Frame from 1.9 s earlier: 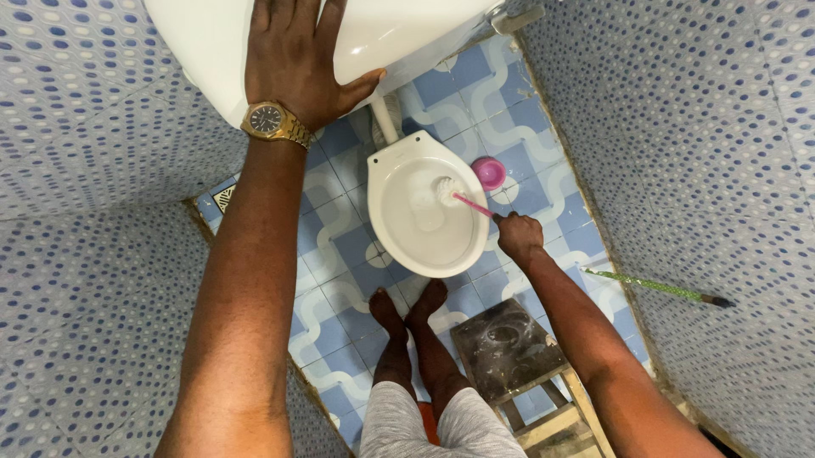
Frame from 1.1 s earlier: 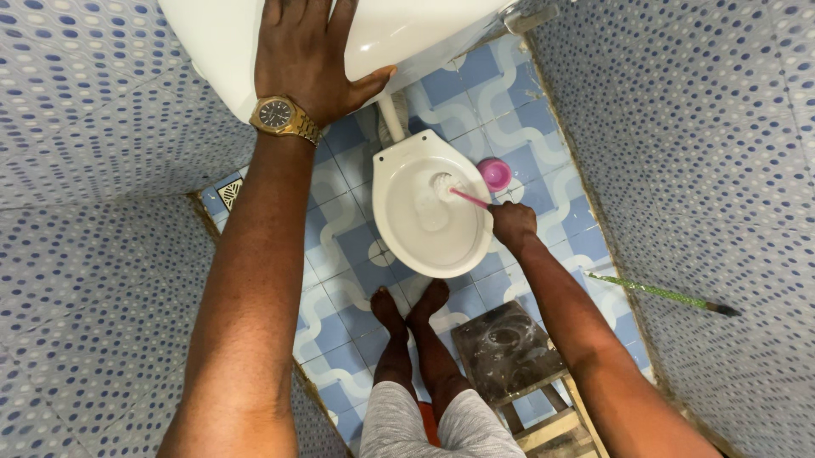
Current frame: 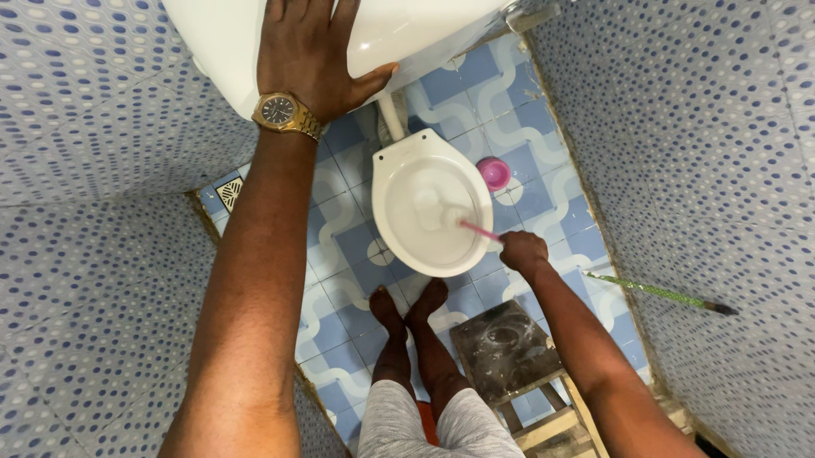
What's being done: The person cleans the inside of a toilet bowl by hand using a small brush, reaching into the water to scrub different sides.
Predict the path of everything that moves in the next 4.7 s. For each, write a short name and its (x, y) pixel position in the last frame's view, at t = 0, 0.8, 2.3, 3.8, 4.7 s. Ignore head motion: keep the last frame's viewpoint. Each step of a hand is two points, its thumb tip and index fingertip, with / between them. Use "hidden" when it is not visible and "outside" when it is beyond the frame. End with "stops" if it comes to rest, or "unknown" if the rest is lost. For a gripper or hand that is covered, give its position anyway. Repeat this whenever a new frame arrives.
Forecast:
pink toilet brush with white bristles: (475, 229) (422, 253) (408, 209) (438, 193) (462, 270)
left hand: (388, 66)/outside (387, 64)/outside (394, 65)/outside (408, 67)/outside (403, 64)/outside
right hand: (510, 252)/(501, 239) (438, 281)/(438, 273) (414, 232)/(415, 228) (448, 218)/(448, 212) (486, 315)/(477, 296)

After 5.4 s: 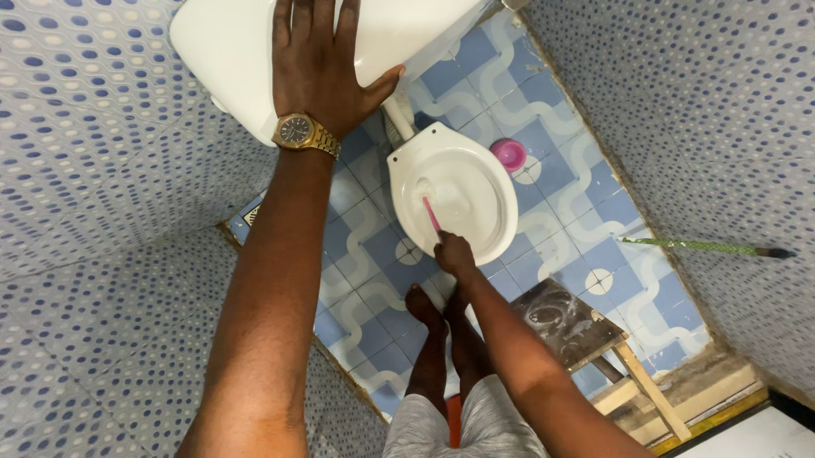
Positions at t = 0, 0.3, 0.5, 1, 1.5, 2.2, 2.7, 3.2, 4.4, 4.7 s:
pink toilet brush with white bristles: (430, 211) (456, 235) (457, 243) (447, 241) (491, 234) (503, 234) (446, 251) (492, 254) (428, 209) (444, 186)
right hand: (438, 246)/(439, 236) (465, 264)/(464, 255) (461, 275)/(463, 270) (465, 281)/(463, 265) (515, 274)/(507, 260) (539, 267)/(524, 252) (456, 283)/(456, 267) (522, 283)/(514, 272) (435, 236)/(435, 229) (453, 204)/(456, 197)

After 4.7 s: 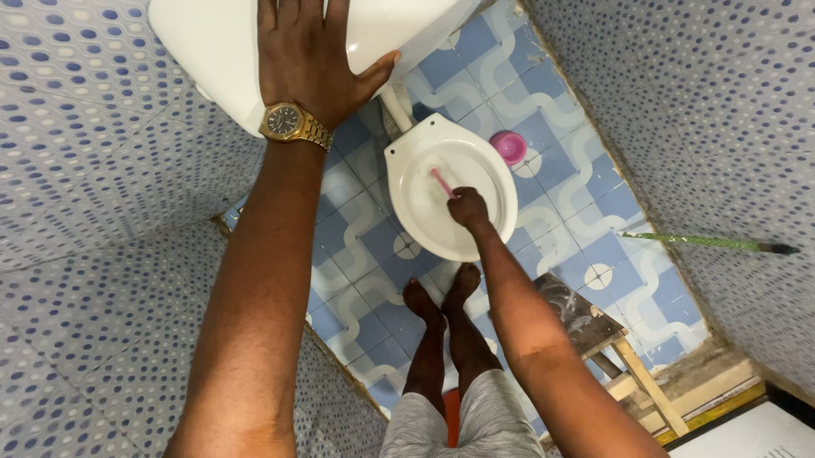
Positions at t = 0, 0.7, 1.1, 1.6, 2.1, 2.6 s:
pink toilet brush with white bristles: (442, 182) (500, 245) (493, 213) (439, 191) (444, 241) (474, 241)
right hand: (451, 200)/(454, 193) (512, 282)/(513, 272) (505, 242)/(505, 235) (446, 218)/(448, 209) (466, 278)/(463, 265) (496, 276)/(488, 260)

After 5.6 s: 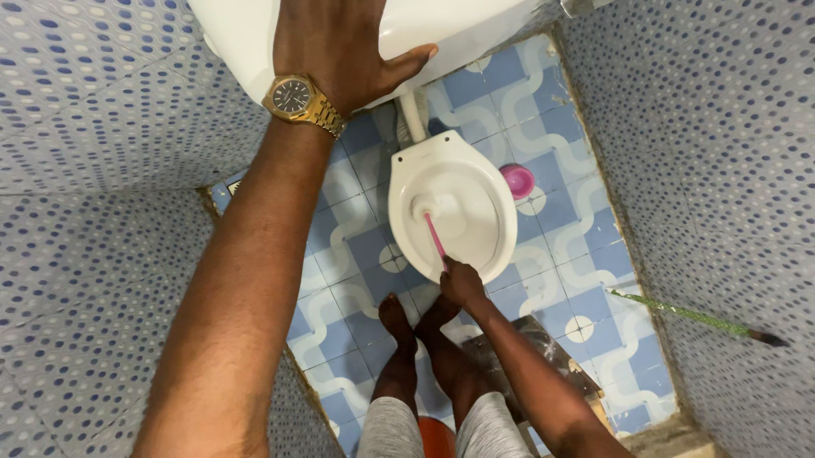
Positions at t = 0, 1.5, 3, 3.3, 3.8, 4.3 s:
pink toilet brush with white bristles: (433, 233) (496, 222) (490, 260) (477, 279) (468, 206) (487, 231)
left hand: (430, 44)/outside (419, 61)/outside stops
right hand: (444, 273)/(445, 257) (522, 255)/(518, 243) (494, 296)/(500, 284) (475, 313)/(478, 303) (481, 239)/(482, 228) (513, 257)/(507, 247)

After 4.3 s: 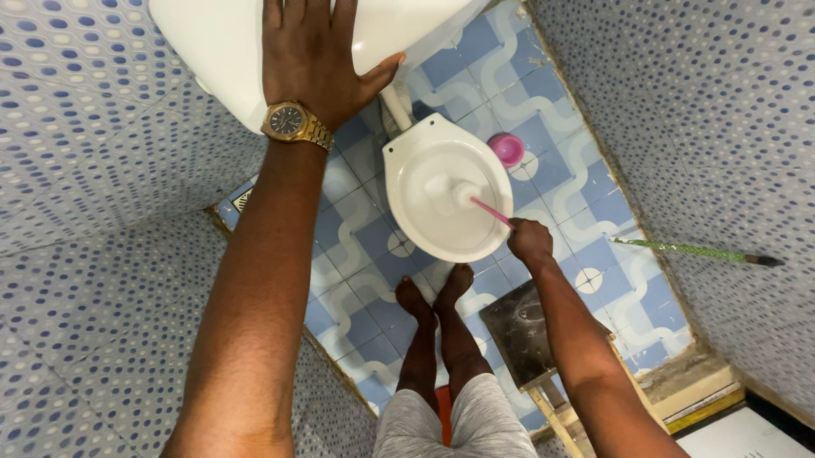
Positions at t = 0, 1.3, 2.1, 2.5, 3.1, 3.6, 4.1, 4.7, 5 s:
pink toilet brush with white bristles: (486, 209) (496, 194) (504, 225) (455, 255) (438, 185) (491, 211) (487, 210) (427, 201) (445, 244)
right hand: (515, 230)/(508, 221) (523, 206)/(523, 208) (538, 245)/(534, 237) (473, 284)/(472, 274) (450, 207)/(455, 199) (506, 244)/(505, 236) (496, 240)/(496, 233) (437, 229)/(440, 221) (465, 280)/(464, 271)

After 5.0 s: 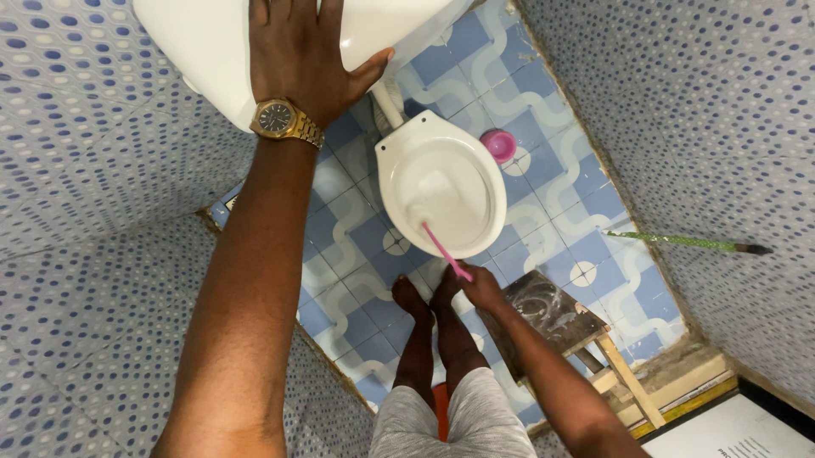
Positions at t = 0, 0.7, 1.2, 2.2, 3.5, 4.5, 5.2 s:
pink toilet brush with white bristles: (438, 243) (430, 240) (492, 236) (438, 246) (429, 229) (438, 236) (486, 233)
left hand: (382, 46)/outside (373, 52)/outside (373, 55)/outside (362, 60)/outside (371, 56)/outside stops
right hand: (459, 278)/(458, 270) (439, 275)/(441, 261) (527, 265)/(516, 252) (456, 283)/(453, 270) (445, 262)/(444, 248) (458, 269)/(455, 257) (520, 272)/(509, 255)

